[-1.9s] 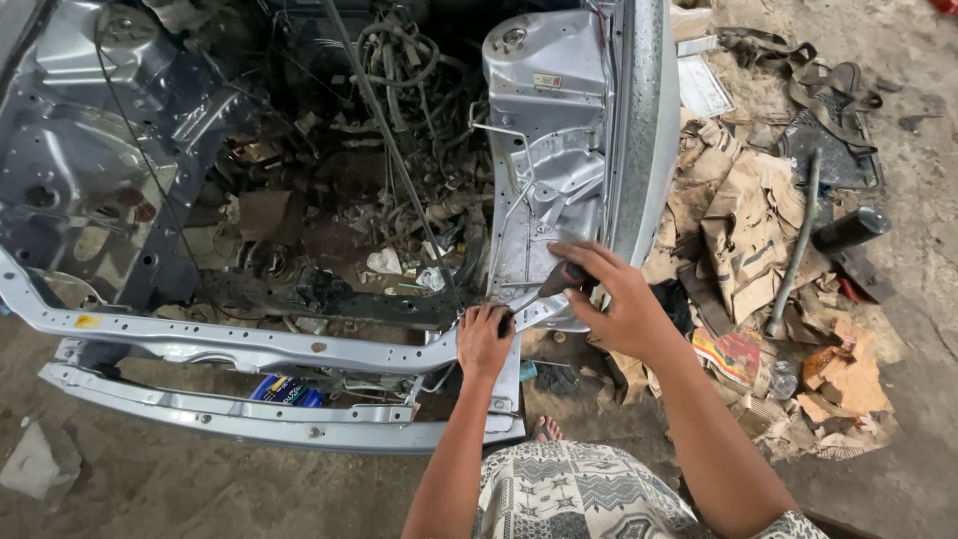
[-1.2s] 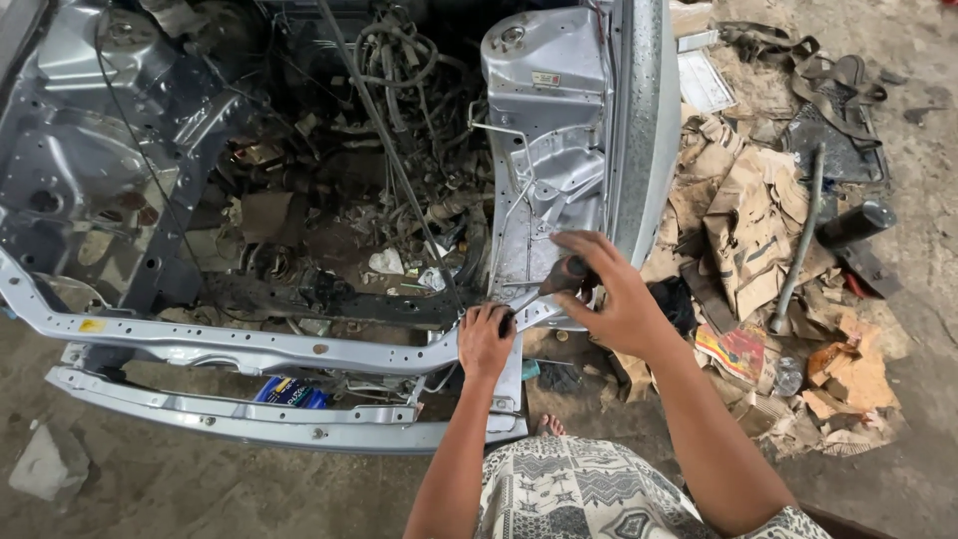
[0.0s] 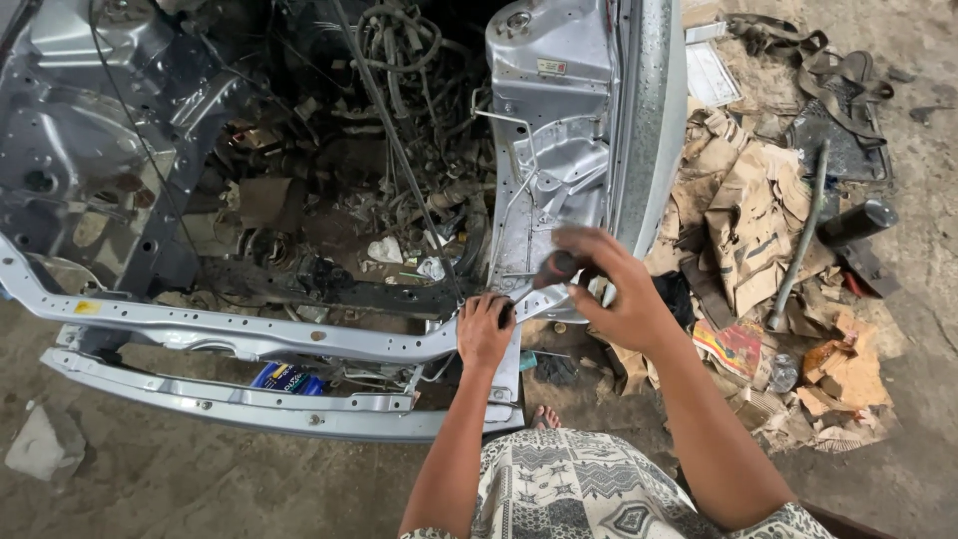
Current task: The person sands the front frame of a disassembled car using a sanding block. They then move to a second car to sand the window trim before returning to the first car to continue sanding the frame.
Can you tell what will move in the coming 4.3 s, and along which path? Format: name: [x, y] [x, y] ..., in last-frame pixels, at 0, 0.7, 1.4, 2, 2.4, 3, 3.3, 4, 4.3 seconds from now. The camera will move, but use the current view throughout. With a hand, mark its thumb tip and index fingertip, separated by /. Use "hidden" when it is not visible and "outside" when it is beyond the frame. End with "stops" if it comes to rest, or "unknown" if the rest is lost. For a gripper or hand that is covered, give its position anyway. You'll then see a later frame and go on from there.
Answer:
dark-handled screwdriver: [545, 277] [545, 298] [470, 326] [183, 376] [169, 368] [164, 358] [142, 355] [149, 359] [198, 362]
small dark sanding block: [504, 313] [505, 317] [453, 329] [276, 353] stops
left hand: [511, 307]/[505, 303] [513, 315]/[507, 308] [460, 322]/[457, 316] [284, 344]/[282, 342] [288, 343]/[285, 342] stops
right hand: [566, 283]/[557, 247] [549, 302]/[558, 248] [497, 342]/[502, 298] [195, 390]/[191, 354] [184, 380]/[184, 339] [179, 365]/[178, 326] [156, 362]/[157, 327] [150, 365]/[172, 333] [206, 371]/[227, 338]

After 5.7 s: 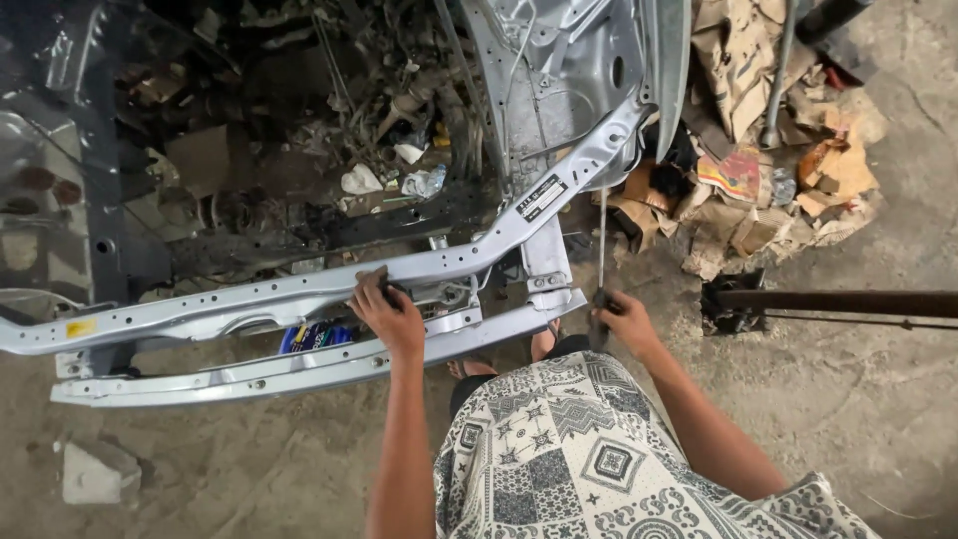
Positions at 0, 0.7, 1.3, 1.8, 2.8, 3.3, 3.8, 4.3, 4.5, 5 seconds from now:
dark-handled screwdriver: [602, 277] [553, 282] [547, 286] [542, 287] [533, 290] stops
small dark sanding block: [380, 287] [547, 313] [542, 310] [494, 305] [361, 303] [352, 276] [345, 277] [336, 279] stops
left hand: [385, 287]/[382, 271] [552, 326]/[540, 297] [544, 314]/[533, 291] [498, 307]/[483, 289] [371, 298]/[369, 298] [343, 286]/[334, 267] [343, 287]/[337, 278] [335, 284]/[331, 278] stops
right hand: [588, 315]/[591, 297] [555, 303]/[559, 295] [553, 295]/[562, 283] [506, 275]/[506, 267] [339, 286]/[345, 260] [358, 281]/[355, 269] [348, 281]/[351, 273] [339, 287]/[344, 273] [346, 283]/[358, 279] [346, 286]/[350, 275]

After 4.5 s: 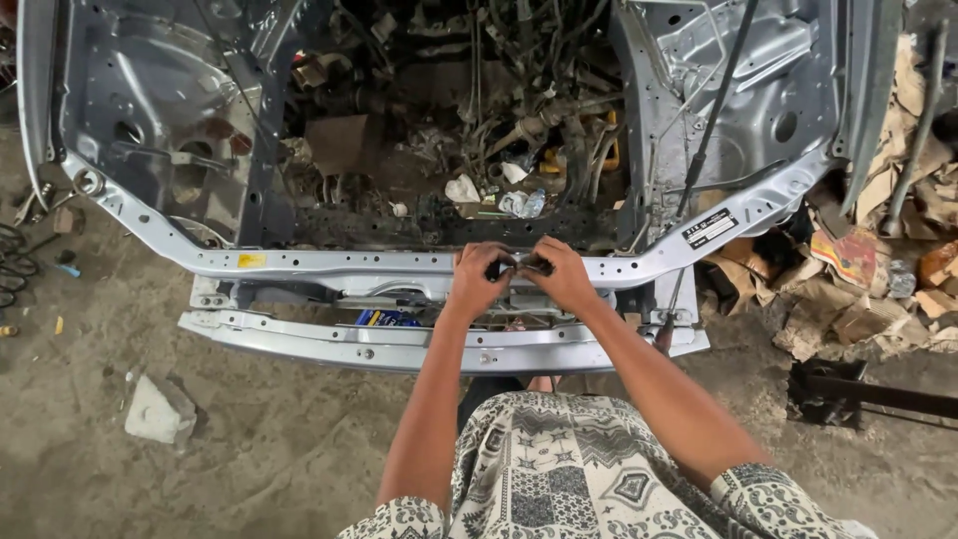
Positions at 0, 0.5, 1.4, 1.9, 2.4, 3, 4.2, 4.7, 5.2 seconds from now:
small dark sanding block: [518, 265] [516, 264] [516, 266] [518, 265] [517, 267] [518, 268] [378, 261] [320, 256] [367, 260]
left hand: [510, 267]/[511, 263] [509, 266]/[511, 264] [509, 269]/[512, 264] [508, 268]/[512, 262] [511, 269]/[513, 263] [512, 269]/[514, 262] [322, 294]/[313, 266] [283, 263]/[270, 257] [278, 267]/[260, 249]
right hand: [521, 269]/[534, 268] [520, 272]/[528, 262] [520, 272]/[529, 265] [523, 270]/[529, 265] [517, 273]/[526, 264] [522, 273]/[529, 266] [393, 290]/[373, 267] [302, 300]/[301, 260] [352, 298]/[361, 266]

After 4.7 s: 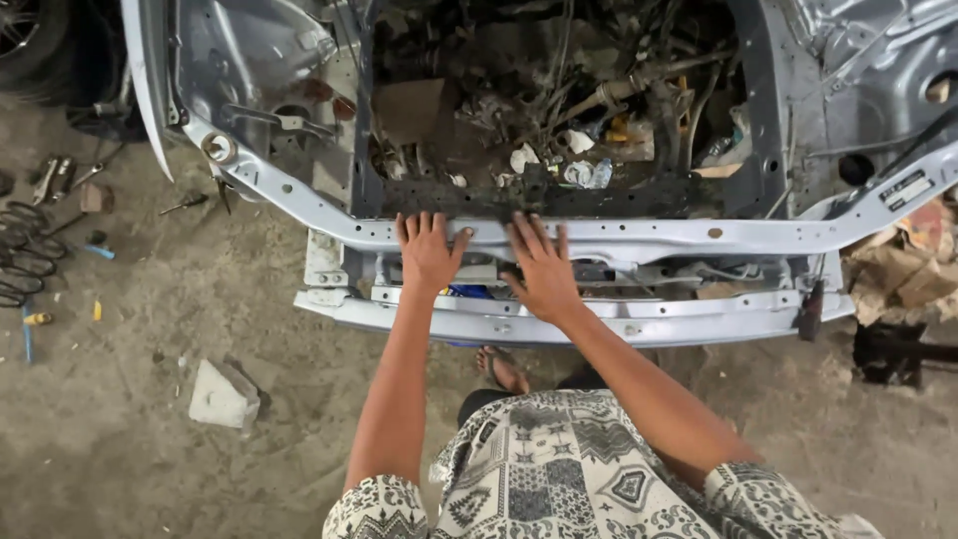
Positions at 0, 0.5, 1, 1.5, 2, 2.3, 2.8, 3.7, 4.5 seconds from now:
small dark sanding block: [524, 222] [554, 227] [567, 253] [607, 254] [655, 255] [587, 304] [615, 298] [564, 309] [513, 305]
left hand: [466, 231]/[443, 226] [469, 236]/[443, 217] [471, 235]/[443, 219] [469, 237]/[441, 220] [474, 237]/[442, 221] [472, 238]/[443, 215] [502, 321]/[489, 291] [448, 340]/[447, 296] [403, 325]/[406, 281]
right hand: [502, 270]/[504, 227] [533, 268]/[546, 233] [545, 280]/[554, 254] [580, 276]/[595, 248] [647, 279]/[649, 250] [602, 333]/[581, 307] [602, 350]/[606, 300] [544, 366]/[552, 310] [483, 350]/[501, 298]

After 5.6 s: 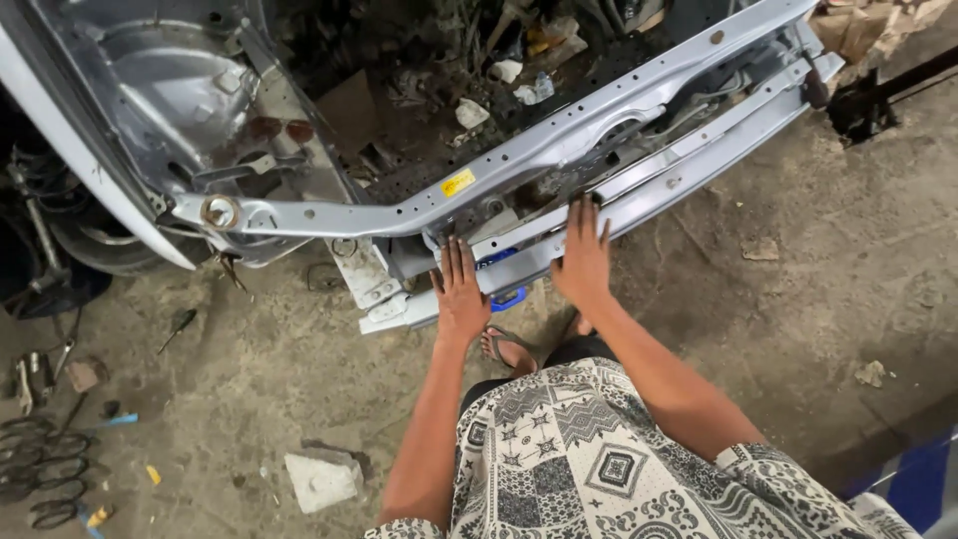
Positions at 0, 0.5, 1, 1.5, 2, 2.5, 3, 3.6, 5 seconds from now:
small dark sanding block: [585, 202] [600, 192] [650, 169] [728, 112] [791, 68] [805, 60] [757, 91] [633, 168] [480, 245]
left hand: [484, 299]/[463, 242] [488, 297]/[468, 242] [552, 267]/[540, 216] [630, 186]/[595, 179] [639, 162]/[616, 173] [639, 164]/[618, 176] [636, 185]/[620, 173] [520, 269]/[520, 227] [475, 301]/[465, 262]
right hand: [558, 261]/[575, 203] [581, 258]/[593, 197] [631, 225]/[644, 165] [708, 168]/[722, 115] [760, 127]/[785, 69] [762, 122]/[799, 54] [725, 156]/[750, 88] [616, 228]/[624, 165] [489, 246]/[466, 236]

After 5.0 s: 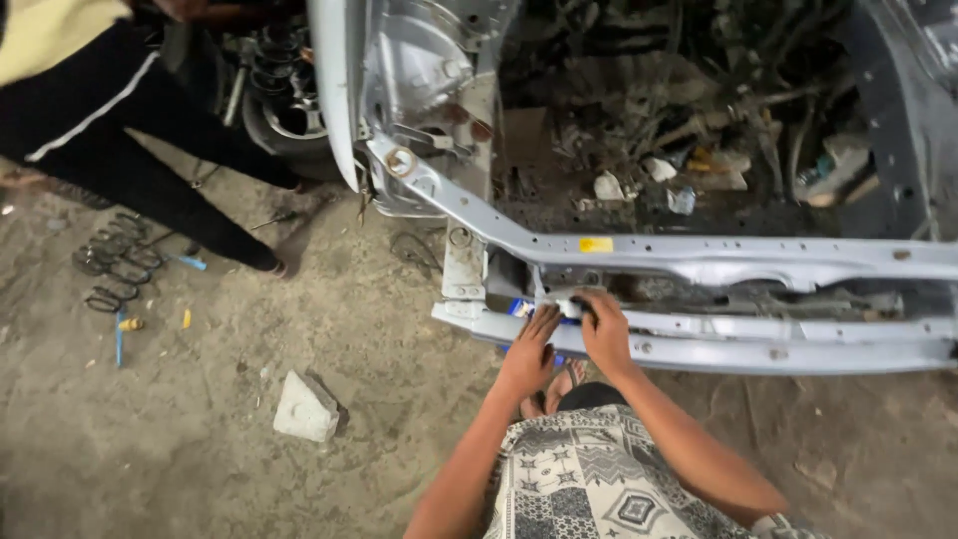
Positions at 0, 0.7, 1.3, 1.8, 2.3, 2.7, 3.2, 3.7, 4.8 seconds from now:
small dark sanding block: [582, 307] [470, 208] [469, 193] [479, 196] [472, 193] [459, 188] [482, 197] [539, 215] [733, 225]
left hand: [549, 350]/[562, 313] [406, 212]/[404, 199] [382, 169]/[373, 170] [370, 150]/[366, 149] [372, 159]/[367, 161] [376, 156]/[367, 160] [372, 153]/[362, 158] [437, 223]/[443, 215] [571, 234]/[560, 222]
right hand: [589, 313]/[575, 293] [468, 232]/[465, 193] [473, 206]/[469, 182] [479, 205]/[475, 189] [466, 205]/[470, 182] [456, 207]/[454, 178] [478, 209]/[482, 183] [496, 234]/[531, 203] [685, 234]/[726, 214]

